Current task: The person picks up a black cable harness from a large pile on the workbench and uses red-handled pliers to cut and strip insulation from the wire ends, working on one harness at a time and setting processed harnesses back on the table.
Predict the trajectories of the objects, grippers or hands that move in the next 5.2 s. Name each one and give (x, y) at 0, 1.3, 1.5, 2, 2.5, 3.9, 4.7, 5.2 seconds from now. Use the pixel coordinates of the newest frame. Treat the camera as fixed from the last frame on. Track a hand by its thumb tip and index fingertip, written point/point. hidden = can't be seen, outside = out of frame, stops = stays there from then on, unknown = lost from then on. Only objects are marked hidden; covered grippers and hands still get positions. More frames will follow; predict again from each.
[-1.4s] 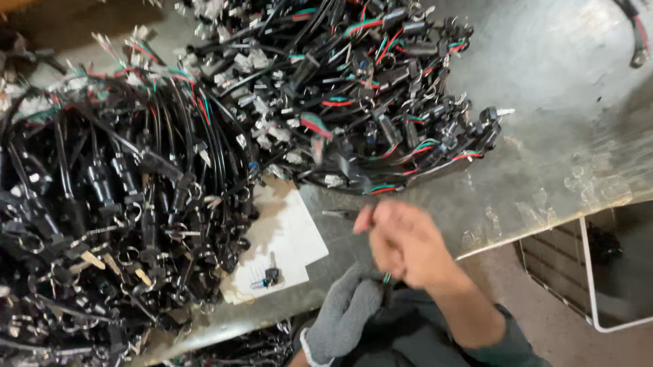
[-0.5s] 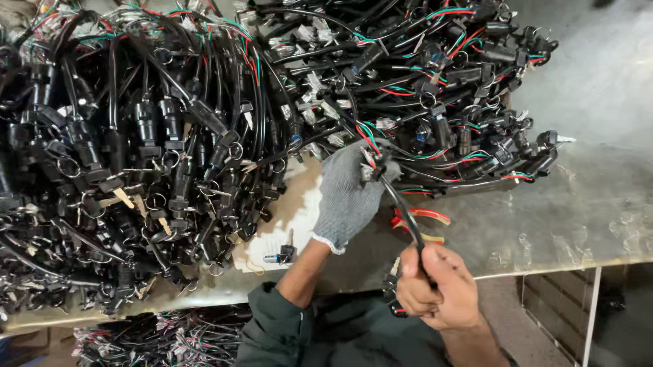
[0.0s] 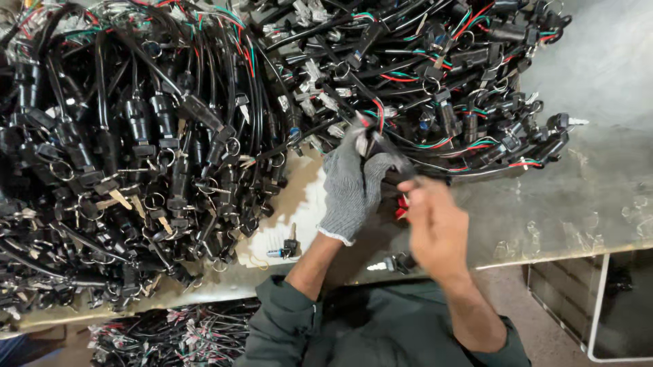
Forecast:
black cable harness with key switch: (410, 175) (450, 185) (453, 196) (466, 208) (479, 224) (344, 201) (393, 172) (306, 216)
left hand: (386, 161)/(354, 126) (394, 157)/(386, 126) (390, 155)/(375, 122) (395, 154)/(380, 121) (450, 257)/(450, 211) (366, 250)/(374, 220) (389, 233)/(407, 229) (382, 233)/(383, 218)
right hand: (418, 192)/(412, 183) (411, 104)/(410, 113) (396, 142)/(404, 128) (414, 138)/(417, 136) (601, 158)/(563, 172) (422, 241)/(420, 226) (447, 219)/(399, 196) (391, 233)/(398, 195)

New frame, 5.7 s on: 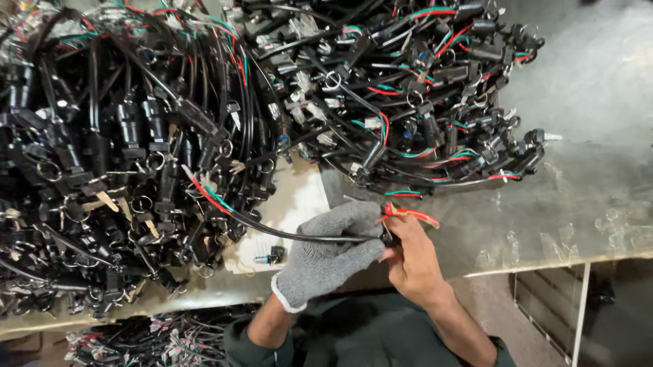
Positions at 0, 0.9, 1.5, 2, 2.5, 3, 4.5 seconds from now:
red-handled pliers: (396, 214) (396, 214) (396, 214) (396, 214) (390, 222) (384, 239) (400, 252)
black cable harness with key switch: (291, 236) (300, 188) (302, 186) (323, 175) (339, 141) (407, 171) (373, 161)
left hand: (375, 250)/(370, 219) (360, 230)/(344, 185) (366, 249)/(371, 229) (370, 250)/(375, 236) (341, 230)/(348, 215) (340, 243)/(343, 214) (364, 266)/(341, 220)
right hand: (389, 247)/(384, 220) (371, 237)/(371, 222) (366, 239)/(366, 232) (372, 244)/(372, 229) (381, 235)/(405, 210) (392, 243)/(375, 211) (386, 250)/(400, 239)

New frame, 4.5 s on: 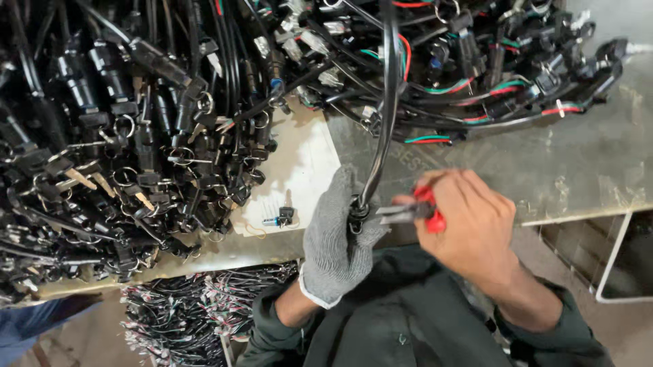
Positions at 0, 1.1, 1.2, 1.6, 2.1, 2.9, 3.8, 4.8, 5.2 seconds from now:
red-handled pliers: (423, 209) (416, 212) (418, 206) (422, 216) (423, 217) (404, 195) stops
black cable harness with key switch: (390, 102) (455, 126) (453, 117) (479, 147) (481, 159) (41, 105) stops
black cable harness with key switch: (367, 20) (367, 20) (367, 20) (367, 20) (367, 20) (356, 1) (336, 262) (465, 266) (346, 123)
left hand: (382, 225)/(354, 177) (382, 223)/(380, 178) (388, 231)/(380, 176) (397, 256)/(404, 195) (404, 248)/(399, 181) (341, 190)/(299, 133) (403, 220)/(403, 211) (454, 278)/(451, 252) (379, 219)/(400, 207)
right hand: (407, 206)/(423, 193) (400, 225)/(418, 201) (404, 215)/(419, 194) (395, 216)/(401, 192) (397, 224)/(410, 198) (380, 29)/(401, 32) (396, 261)/(384, 251) (652, 304)/(629, 279) (457, 141)/(400, 156)

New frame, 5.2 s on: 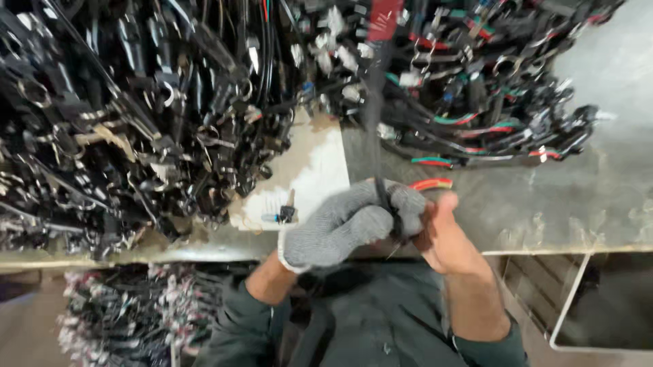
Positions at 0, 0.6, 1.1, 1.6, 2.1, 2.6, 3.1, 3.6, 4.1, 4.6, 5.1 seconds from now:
red-handled pliers: (426, 187) (426, 187) (426, 187) (426, 187) (426, 187) (426, 187) (426, 187) (468, 189) (427, 198) (426, 197) (420, 210)
black cable harness with key switch: (374, 127) (294, 165) (309, 161) (301, 152) (339, 144) (297, 245) (381, 100) (452, 132) (467, 174) (438, 136) (447, 139)
left hand: (384, 223)/(402, 216) (389, 224)/(373, 164) (383, 211)/(371, 161) (365, 205)/(362, 182) (399, 215)/(399, 171) (381, 277)/(393, 251) (366, 199)/(368, 174) (374, 215)/(394, 207) (353, 243)/(358, 216) (385, 231)/(371, 178) (368, 224)/(376, 185)
right hand: (454, 169)/(401, 175) (407, 215)/(399, 187) (390, 217)/(387, 189) (379, 212)/(368, 193) (397, 220)/(385, 209) (385, 262)/(364, 217) (382, 233)/(404, 190) (430, 216)/(422, 193) (378, 190)/(414, 187) (396, 207)/(411, 195) (389, 228)/(405, 211)

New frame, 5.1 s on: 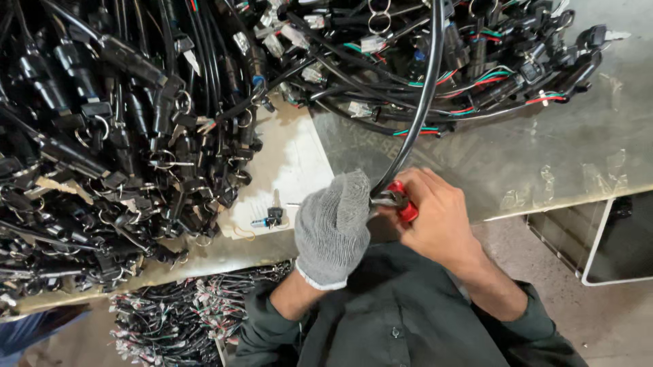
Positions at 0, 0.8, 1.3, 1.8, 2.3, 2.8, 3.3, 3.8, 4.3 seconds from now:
red-handled pliers: (399, 201) (389, 195) (408, 205) (402, 246) stops
black cable harness with key switch: (424, 107) (425, 110) (464, 131) hidden hidden hidden hidden hidden hidden
black cable harness with key switch: hidden hidden hidden hidden (614, 160) (342, 240) (448, 262) (454, 169) (270, 197)
left hand: (363, 209)/(359, 170) (373, 217)/(356, 155) (391, 251)/(392, 184) unknown
right hand: (386, 209)/(399, 188) (382, 195)/(400, 185) (369, 185)/(392, 183) (383, 122)/(399, 96) (615, 184)/(559, 176) (373, 255)/(377, 242) (489, 277)/(459, 259) (578, 88)/(497, 94) (388, 194)/(386, 163)

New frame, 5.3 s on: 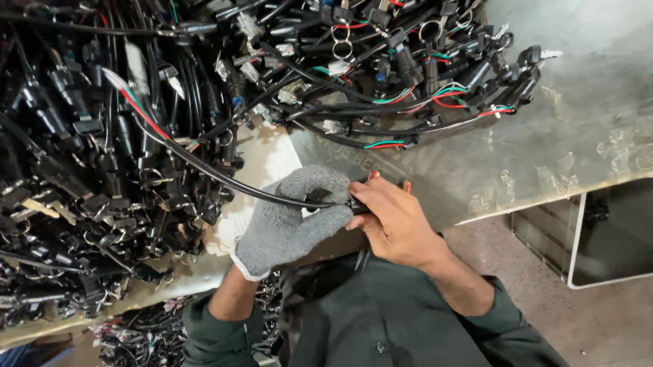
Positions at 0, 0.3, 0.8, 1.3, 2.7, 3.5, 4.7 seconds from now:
red-handled pliers: (367, 243) (367, 243) (367, 243) (367, 243) (381, 204) (384, 209) (371, 178)
black cable harness with key switch: (240, 188) (237, 194) (256, 200) (271, 130) (399, 136) (429, 129) hidden
left hand: (344, 217)/(336, 184) (345, 213)/(334, 180) (354, 244)/(361, 209) (341, 214)/(352, 192) (350, 255)/(344, 194) (341, 224)/(338, 185) (52, 210)/outside
right hand: (353, 216)/(354, 191) (358, 207)/(353, 189) (355, 229)/(339, 216) (351, 213)/(358, 176) (355, 202)/(372, 186) (380, 216)/(389, 195) (392, 144)/(396, 124)

